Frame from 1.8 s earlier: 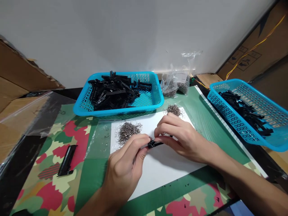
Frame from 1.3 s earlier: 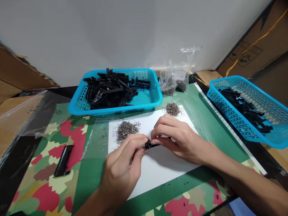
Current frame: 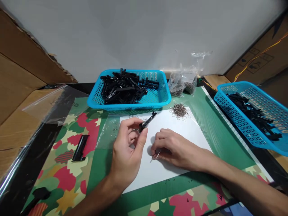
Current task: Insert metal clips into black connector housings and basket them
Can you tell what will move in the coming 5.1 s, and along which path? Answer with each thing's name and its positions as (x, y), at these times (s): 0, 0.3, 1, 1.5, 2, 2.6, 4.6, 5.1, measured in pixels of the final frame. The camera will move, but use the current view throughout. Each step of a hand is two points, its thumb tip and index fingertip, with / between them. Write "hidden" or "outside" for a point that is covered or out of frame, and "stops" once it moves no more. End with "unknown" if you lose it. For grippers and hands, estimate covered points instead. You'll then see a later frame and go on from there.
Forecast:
black connector housing: (148, 122) (145, 122) (155, 132) (150, 138) (147, 137) (148, 131) hidden hidden
thin metal pick tool: (156, 156) (154, 152) (179, 129) (182, 133) (186, 137) (182, 156) (175, 150) (176, 150)
left hand: (145, 130)/(142, 122) (145, 131)/(143, 121) (154, 141)/(162, 138) (158, 138)/(161, 140) (155, 136)/(156, 138) (151, 141)/(159, 137) unknown
right hand: (154, 154)/(152, 158) (156, 151)/(153, 155) (157, 137)/(160, 139) (156, 137)/(156, 144) (157, 136)/(155, 135) (164, 139)/(159, 141) (158, 136)/(153, 140) (157, 137)/(152, 140)

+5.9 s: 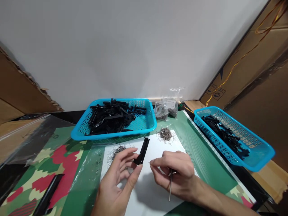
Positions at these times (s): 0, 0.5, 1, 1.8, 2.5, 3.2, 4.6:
black connector housing: (143, 151) (147, 159) (147, 163) (149, 159) (153, 156) (151, 163) (152, 174)
thin metal pick tool: (171, 185) (171, 197) (171, 201) (167, 192) (165, 182) hidden (154, 158)
left hand: (139, 163)/(134, 151) (144, 172)/(142, 157) (144, 175)/(145, 163) (144, 171)/(145, 160) (148, 169)/(147, 157) (144, 172)/(146, 165) (147, 177)/(149, 182)
right hand: (155, 166)/(152, 170) (156, 170)/(151, 174) (153, 177)/(147, 179) (155, 171)/(148, 175) (160, 159)/(151, 163) (159, 151)/(151, 151) (150, 164)/(152, 174)

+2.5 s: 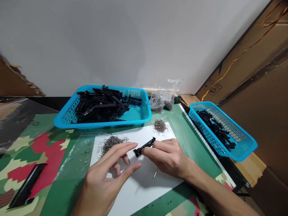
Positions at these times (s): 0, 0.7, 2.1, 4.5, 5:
black connector housing: (145, 147) (143, 155) (143, 165) hidden hidden
thin metal pick tool: (156, 173) hidden (146, 149) hidden hidden
left hand: (139, 160)/(138, 148) (135, 163)/(137, 156) (138, 168)/(140, 173) unknown
right hand: (152, 151)/(143, 154) (152, 142)/(143, 143) (142, 155)/(143, 165) (176, 130)/(175, 131) (164, 136)/(162, 138)

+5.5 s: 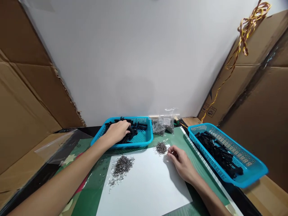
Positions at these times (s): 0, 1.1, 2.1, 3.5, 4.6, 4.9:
black connector housing: hidden (142, 165) (140, 166) (147, 172) (149, 176) (150, 179)
thin metal pick tool: hidden hidden hidden (156, 179) (161, 168) (159, 171)
left hand: (131, 131)/(130, 126) (143, 173)/(148, 171) (143, 175)/(145, 177) (148, 179)/(149, 188) (146, 183)/(152, 172) (148, 188)/(153, 177)
right hand: (168, 152)/(169, 156) (154, 167)/(155, 163) (146, 168)/(149, 180) (153, 180)/(150, 185) (157, 171)/(154, 176) (157, 172)/(155, 178)

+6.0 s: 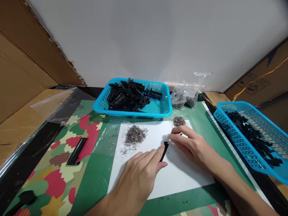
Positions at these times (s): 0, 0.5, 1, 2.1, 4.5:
black connector housing: (164, 152) (165, 152) (165, 151) (149, 134) (171, 210)
thin metal pick tool: (179, 134) (177, 133) (178, 135) (172, 146) (150, 150)
left hand: (162, 158)/(167, 147) (164, 160)/(167, 145) (161, 158)/(169, 145) (151, 145)/(151, 144) (160, 207)/(168, 213)
right hand: (177, 139)/(167, 139) (172, 135)/(172, 141) (173, 138)/(172, 143) (168, 151)/(172, 148) (152, 149)/(147, 149)

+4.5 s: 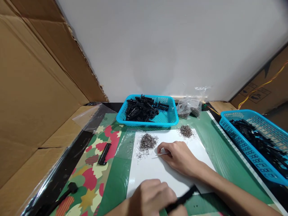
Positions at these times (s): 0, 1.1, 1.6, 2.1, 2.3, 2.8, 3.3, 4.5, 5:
black connector housing: (182, 199) (161, 149) (159, 148) (158, 138) (161, 142) (165, 146) (168, 147) (169, 151) (169, 150)
thin metal pick tool: (162, 154) hidden hidden hidden hidden (176, 165) hidden (177, 144) (181, 152)
left hand: (172, 196)/(180, 202) (164, 151)/(161, 158) (164, 150)/(161, 158) (158, 148)/(160, 141) (159, 151)/(156, 147) (158, 158)/(160, 150) (159, 152)/(160, 155) (166, 154)/(167, 149) (165, 154)/(167, 151)
right hand: (164, 153)/(159, 153) (168, 152)/(166, 153) (166, 153)/(164, 154) (174, 146)/(173, 147) (174, 150)/(171, 151) (174, 157)/(167, 160) (171, 158)/(166, 158) (177, 145)/(173, 146) (179, 155)/(174, 146)

